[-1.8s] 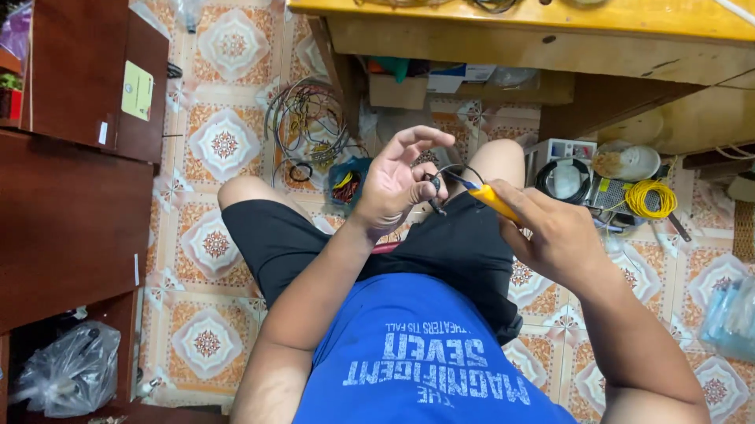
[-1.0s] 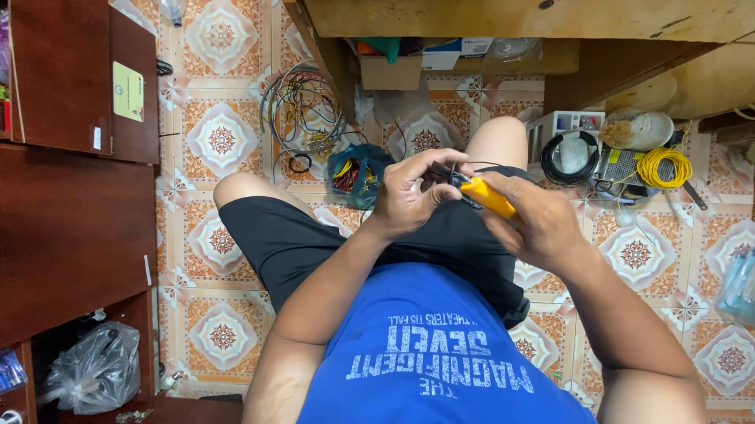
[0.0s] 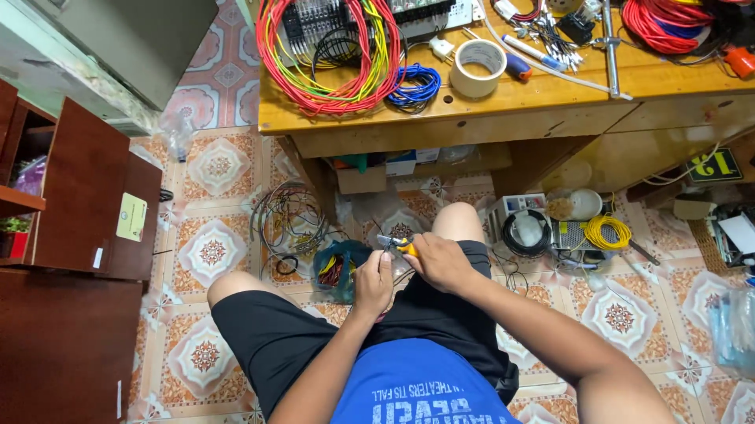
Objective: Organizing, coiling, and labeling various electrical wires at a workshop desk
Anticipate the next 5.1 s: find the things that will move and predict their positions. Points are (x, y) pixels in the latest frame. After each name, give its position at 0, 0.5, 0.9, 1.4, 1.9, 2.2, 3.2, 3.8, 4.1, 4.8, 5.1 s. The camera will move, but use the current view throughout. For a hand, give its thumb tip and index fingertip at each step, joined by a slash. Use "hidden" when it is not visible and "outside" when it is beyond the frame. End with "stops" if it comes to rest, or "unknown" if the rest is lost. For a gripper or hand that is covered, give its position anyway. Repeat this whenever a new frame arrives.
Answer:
yellow utility knife: (407, 249) (382, 250) (394, 249) (417, 217) (362, 237) (374, 228) (351, 262) (396, 227) (399, 208) (405, 212) (396, 206)
long thin black wire: (390, 250) (371, 260) (369, 288) (362, 267) (351, 276) (356, 276) (337, 240) (349, 221) (359, 215) (351, 204) (361, 204)
left hand: (383, 255)/(389, 264) (368, 254)/(364, 271) (354, 281)/(352, 298) (304, 265)/(325, 265) (328, 259)/(343, 261) (333, 259)/(343, 266) (340, 236)/(343, 226) (333, 227)/(353, 201) (362, 235)/(361, 189) (345, 209)/(352, 186) (361, 208)/(367, 198)
right hand: (407, 258)/(416, 248) (379, 257)/(392, 245) (390, 252)/(410, 245) (413, 222)/(420, 230) (342, 254)/(347, 251) (358, 233)/(365, 242) (334, 266)/(335, 254) (364, 239)/(361, 214) (359, 223)/(363, 201) (395, 225)/(397, 196) (390, 217)/(392, 188)

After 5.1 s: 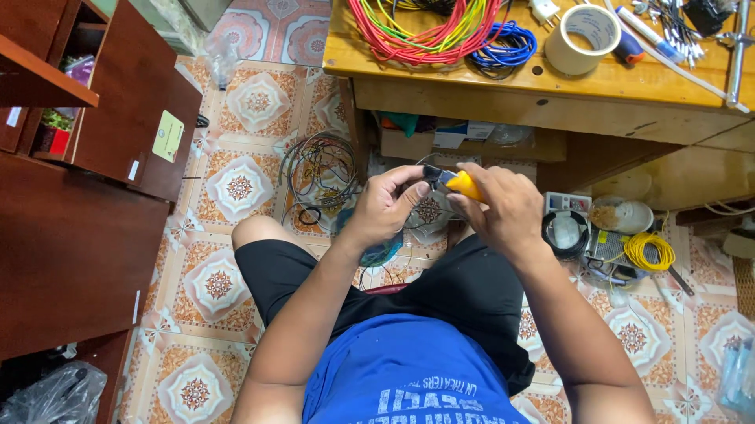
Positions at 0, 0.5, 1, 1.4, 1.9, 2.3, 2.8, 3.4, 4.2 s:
yellow utility knife: (464, 184) (451, 198) (424, 214) (449, 187) (414, 216) (427, 203) (546, 166) outside outside
long thin black wire: (428, 174) (435, 216) (405, 238) (357, 277) (392, 250) (422, 238) (419, 244) (430, 237) (425, 229)
left hand: (428, 178)/(436, 169) (439, 204)/(430, 217) (401, 221)/(397, 234) (350, 266)/(348, 279) (387, 248)/(380, 250) (375, 228)/(379, 231) (359, 229)/(363, 223) (371, 242)/(374, 233) (386, 230)/(386, 228)
right hand: (454, 194)/(464, 163) (447, 207)/(458, 200) (418, 223)/(432, 215) (447, 176)/(458, 186) (390, 227)/(404, 225) (409, 210)/(421, 210) (520, 174)/(544, 162) outside (499, 201)/(483, 183)

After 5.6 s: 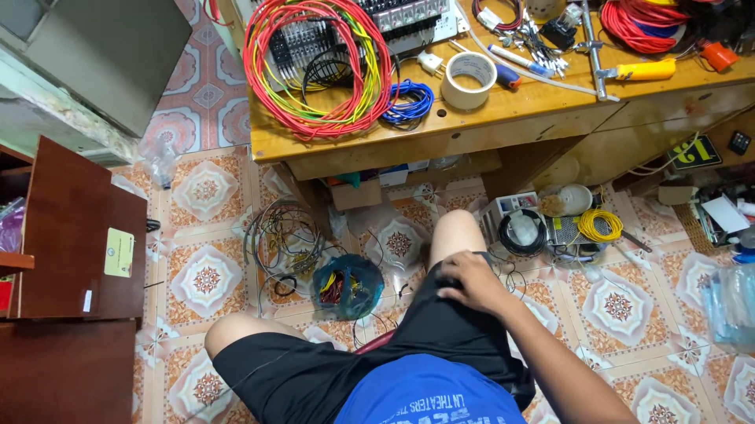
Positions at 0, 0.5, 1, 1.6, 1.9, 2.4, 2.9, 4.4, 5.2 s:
long thin black wire: (407, 311) (399, 344) (388, 352) (407, 336) (388, 356) (388, 351) (401, 328) (401, 338) (420, 333)
right hand: (438, 292)/(440, 277) (425, 344)/(425, 338) (421, 354)/(425, 349) (445, 339)/(467, 333) (448, 346)/(469, 344) (451, 326)/(474, 330) (450, 335)/(468, 339) (452, 328)/(473, 335) (452, 320)/(478, 328)

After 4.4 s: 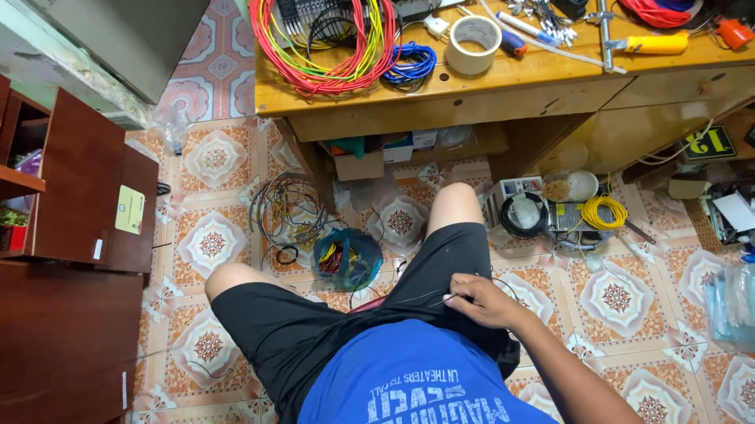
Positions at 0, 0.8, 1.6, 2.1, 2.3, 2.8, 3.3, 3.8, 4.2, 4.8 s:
long thin black wire: (395, 305) (413, 301) (402, 273) (423, 279) (430, 282) (441, 299) (480, 270) (444, 300) (438, 227) (488, 173)
left hand: (63, 344)/(34, 344) (353, 256)/(360, 257) (372, 265)/(373, 271) (417, 290)/(422, 278) (429, 288)/(424, 288) (416, 305)/(418, 306) (280, 282)/(290, 288) (115, 233)/(110, 222) (454, 263)/(461, 229) (302, 181)/(307, 178)
right hand: (445, 298)/(466, 306) (446, 293)/(471, 302) (426, 288)/(433, 255) (434, 282)/(434, 272) (449, 276)/(439, 273) (487, 274)/(472, 277) outside/(722, 247) outside (501, 205)/(489, 210) outside/(730, 161)

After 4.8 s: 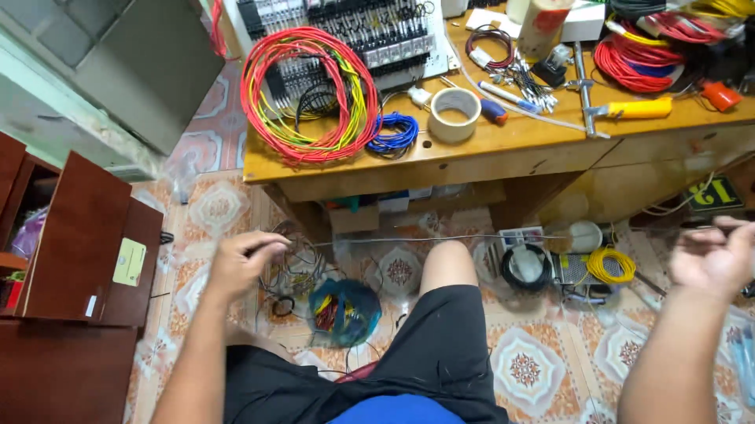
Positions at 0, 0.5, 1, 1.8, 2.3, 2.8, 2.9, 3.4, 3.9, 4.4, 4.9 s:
long thin black wire: (472, 237) (485, 201) (490, 163) (494, 161) (496, 160) (485, 170) (481, 172) (461, 206) (435, 278) (382, 320) (418, 292)
left hand: (282, 247)/(288, 244) (250, 209)/(251, 207) (235, 187)/(232, 185) (234, 187)/(231, 183) (230, 189)/(227, 187) (240, 188)/(239, 186) (237, 189)/(236, 188) (259, 215)/(260, 212) (381, 274)/(383, 278) (385, 314)/(380, 319) (372, 296)/(374, 298)
right hand: (754, 220)/(725, 224) outside outside outside outside (746, 135)/(749, 140) unknown

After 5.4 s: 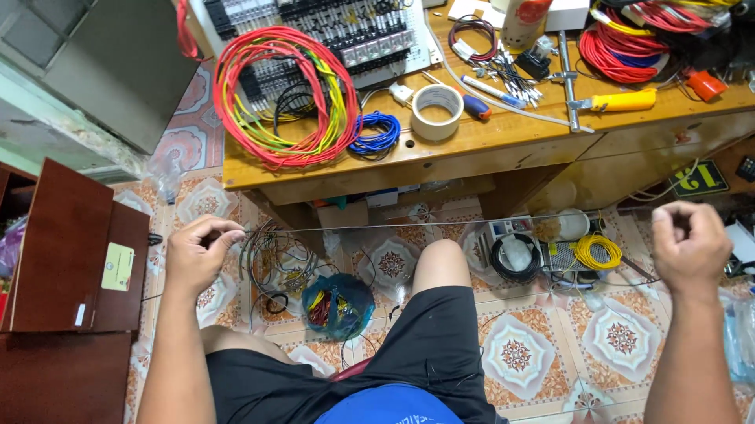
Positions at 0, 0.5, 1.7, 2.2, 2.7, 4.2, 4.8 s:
long thin black wire: (448, 223) (477, 183) (454, 190) (432, 218) (417, 268) (418, 278) (423, 248)
left hand: (241, 232)/(240, 233) (214, 200)/(213, 199) (205, 199)/(200, 194) (215, 215)/(214, 214) (352, 255)/(355, 261) (255, 314)/(259, 309) (225, 262)/(227, 263)
right hand: (665, 211)/(667, 213) (751, 161)/(751, 160) unknown

